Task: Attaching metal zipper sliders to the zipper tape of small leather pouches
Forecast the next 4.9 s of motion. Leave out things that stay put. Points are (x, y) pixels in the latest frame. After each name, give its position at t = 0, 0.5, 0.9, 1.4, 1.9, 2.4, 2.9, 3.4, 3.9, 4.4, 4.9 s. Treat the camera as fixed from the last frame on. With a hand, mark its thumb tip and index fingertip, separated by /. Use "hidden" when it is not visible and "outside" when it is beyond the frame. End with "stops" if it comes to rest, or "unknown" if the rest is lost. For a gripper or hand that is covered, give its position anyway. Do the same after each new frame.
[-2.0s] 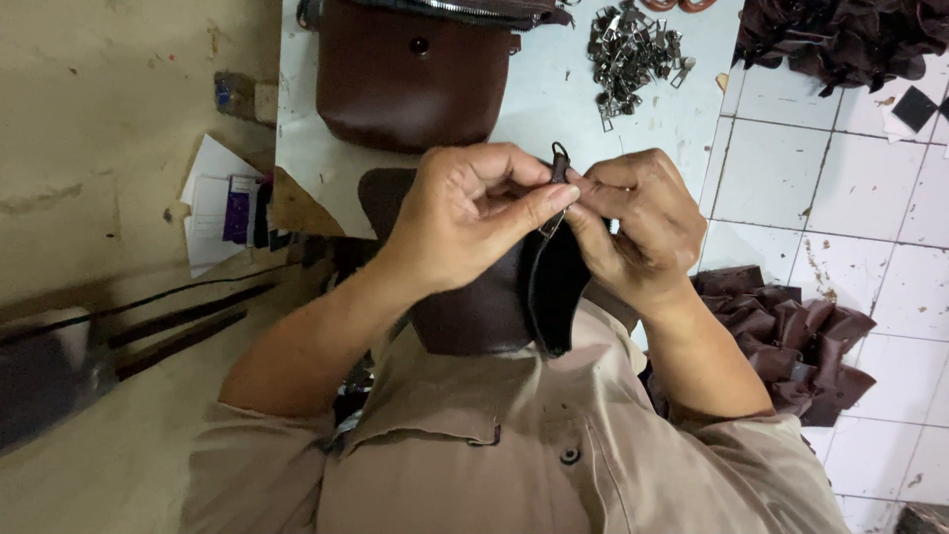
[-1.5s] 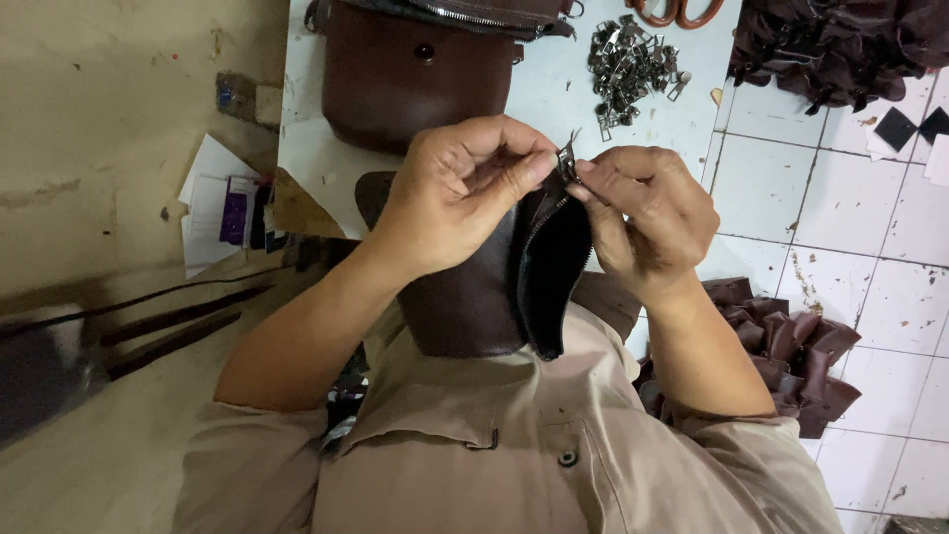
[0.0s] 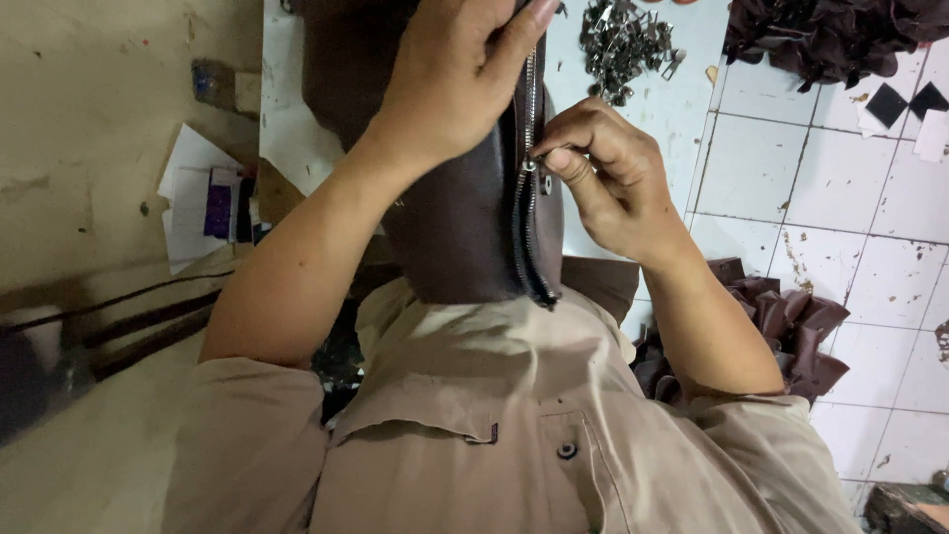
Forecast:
dark brown leather zip pouch: (463, 185) (465, 210) (493, 246) (546, 233) (534, 241) (537, 245) (502, 200) (493, 179) (502, 176) (497, 183) (512, 240)
metal zipper slider: (529, 165) (545, 223) (565, 253) (608, 256) (591, 259) (590, 312) (573, 278) (557, 292) (557, 302) (553, 307) (560, 322)
left hand: (549, 5)/(496, 53) (582, 68)/(550, 64) (566, 236)/(554, 143) (597, 276)/(602, 126) (597, 192)/(571, 142) (604, 166)/(584, 93) (576, 308)/(570, 292) (563, 227)/(531, 207) (582, 205)/(542, 216) (541, 231)/(526, 199) (607, 229)/(591, 147)
right hand: (551, 154)/(538, 155) (577, 217)/(562, 216) (594, 258)/(578, 254) (631, 250)/(616, 245) (615, 258)/(595, 251) (620, 315)/(597, 313) (593, 268)/(575, 266) (579, 288)/(566, 291) (570, 298)/(559, 304) (567, 310)/(555, 310) (573, 321)/(563, 309)

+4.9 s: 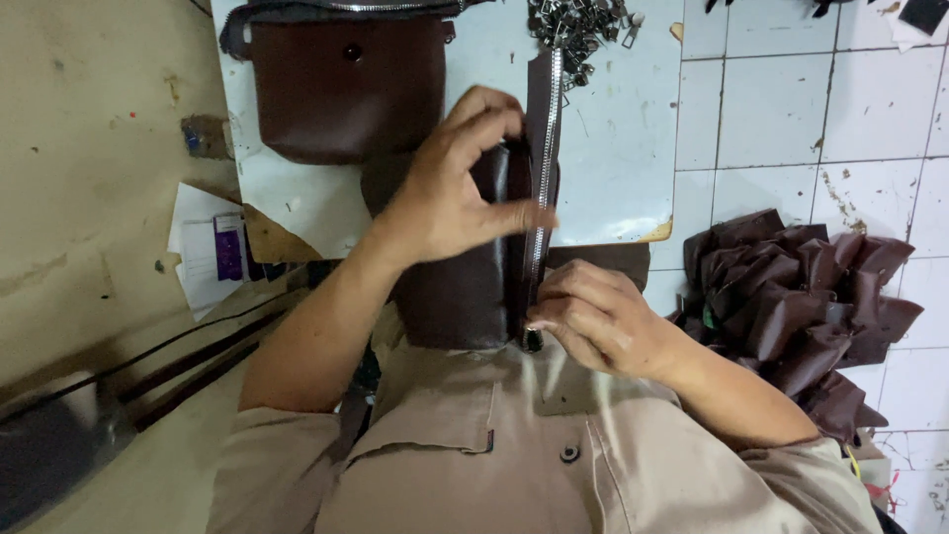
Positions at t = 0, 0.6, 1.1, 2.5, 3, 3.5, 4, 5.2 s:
dark brown leather zip pouch: (467, 252) (467, 281) (458, 257) (440, 249) (442, 249) stops
metal zipper slider: (531, 325) outside (580, 71) (529, 59) (529, 48) (525, 58) (531, 77) (518, 70)
left hand: (557, 226)/(529, 146) (548, 196)/(516, 191) (545, 144)/(522, 115) (530, 90)/(532, 91) (533, 90)/(536, 87) (532, 87)/(529, 98) (531, 86)/(532, 73) (512, 92)/(524, 62)
right hand: (542, 323)/(533, 311) outside (596, 61)/(621, 55) (539, 44)/(550, 32) (534, 42)/(556, 31) (536, 53)/(554, 49) (541, 64)/(539, 77) (518, 76)/(528, 44)

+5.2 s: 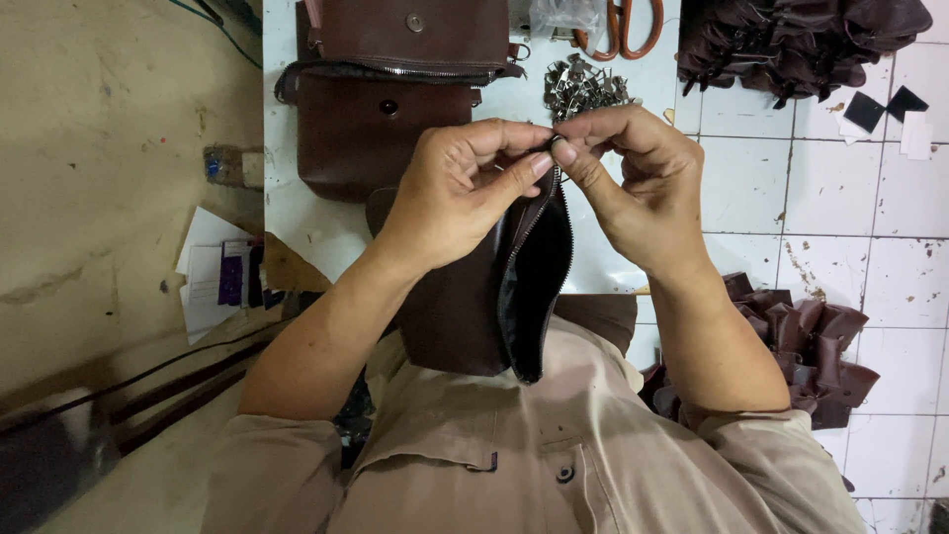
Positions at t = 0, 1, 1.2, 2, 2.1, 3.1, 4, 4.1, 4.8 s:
dark brown leather zip pouch: (477, 289) (498, 297) (503, 302) (498, 324) (502, 330) (504, 320) (506, 306) stops
metal zipper slider: (553, 144) (547, 172) (536, 194) (553, 252) (557, 273) (564, 224) (552, 227) (554, 232) (550, 237)
left hand: (549, 161)/(559, 137) (536, 175)/(544, 164) (521, 189)/(530, 180) (543, 260)/(538, 262) (546, 268)/(557, 267) (547, 232)/(557, 222) (535, 233)/(538, 218) (536, 240)/(539, 227) (541, 227)/(541, 236)
right hand: (553, 148)/(563, 124) (572, 169)/(575, 166) (568, 188)/(580, 176) (589, 211)/(601, 218) (587, 217)/(601, 224) (585, 229)/(588, 230) (568, 240)/(568, 219) (567, 235)/(568, 222) (569, 230)/(563, 236)

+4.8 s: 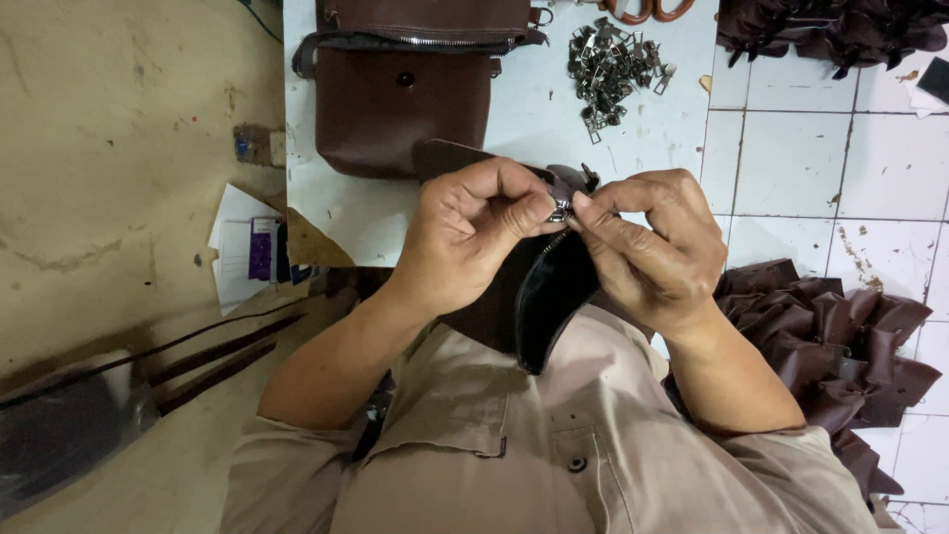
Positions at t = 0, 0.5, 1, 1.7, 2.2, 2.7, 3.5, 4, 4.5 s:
dark brown leather zip pouch: (513, 279) (512, 277) (512, 286) (490, 248) (439, 234) (475, 235) (498, 223) (493, 208) (502, 199)
metal zipper slider: (560, 209) (558, 209) (560, 202) (555, 168) (508, 228) (545, 272) (562, 317) (555, 316) (556, 329)
left hand: (550, 198)/(550, 208) (536, 189)/(544, 200) (568, 214)/(559, 207) (537, 51)/(522, 92) unknown
right hand: (580, 202)/(574, 208) (574, 205)/(576, 205) (567, 203)/(574, 204) (570, 181)/(563, 167) (521, 242)/(522, 238) (572, 261)/(558, 262) (581, 313)/(568, 304) (580, 313)/(562, 306) (574, 336)/(563, 331)

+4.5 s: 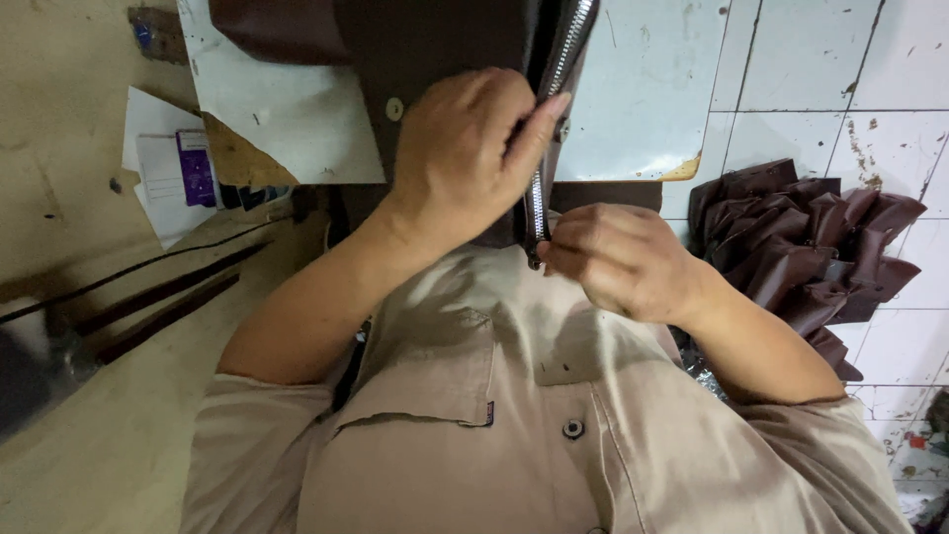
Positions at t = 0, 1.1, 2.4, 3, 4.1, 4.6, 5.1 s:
dark brown leather zip pouch: (467, 82) (407, 110) (430, 115) (472, 112) (668, 169) (692, 166) (687, 162)
metal zipper slider: (540, 252) (467, 231) (394, 217) (391, 188) (544, 127) (572, 109) (580, 139)
left hand: (561, 104)/(514, 125) (470, 247)/(452, 213) (413, 222)/(374, 195) (389, 195)/(379, 169) (568, 140)/(564, 140) (573, 117)/(558, 127) (600, 156)/(582, 162)
right hand: (562, 260)/(549, 255) (503, 215)/(510, 182) (429, 211)/(444, 181) (543, 171)/(572, 126) (769, 177)/(751, 175) (791, 205)/(782, 194) (744, 199)/(760, 192)

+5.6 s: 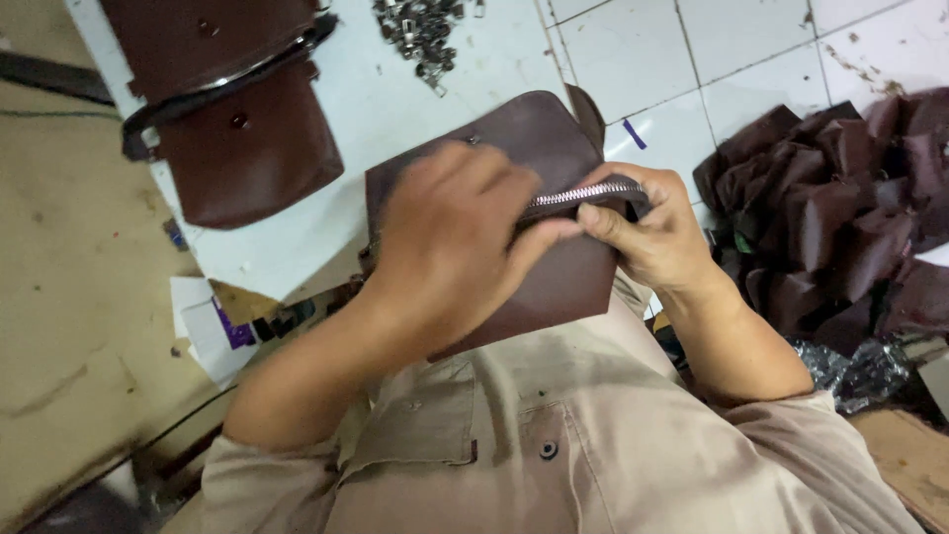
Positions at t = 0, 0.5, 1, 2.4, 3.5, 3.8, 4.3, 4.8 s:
dark brown leather zip pouch: (504, 230) (522, 248) (594, 239) hidden hidden hidden hidden hidden
brown leather zip pouch with flap: (230, 86) (230, 86) (230, 86) (230, 86) (173, 74) outside (257, 231) (286, 235)
left hand: (565, 217)/(513, 198) (526, 230)/(544, 206) (587, 247)/(577, 248) unknown
right hand: (581, 205)/(579, 202) (585, 201)/(584, 210) (617, 247)/(611, 246) (681, 228)/(696, 218) (391, 154)/(380, 142) (355, 147)/(342, 107) (274, 203)/(244, 151) (264, 181)/(273, 164)

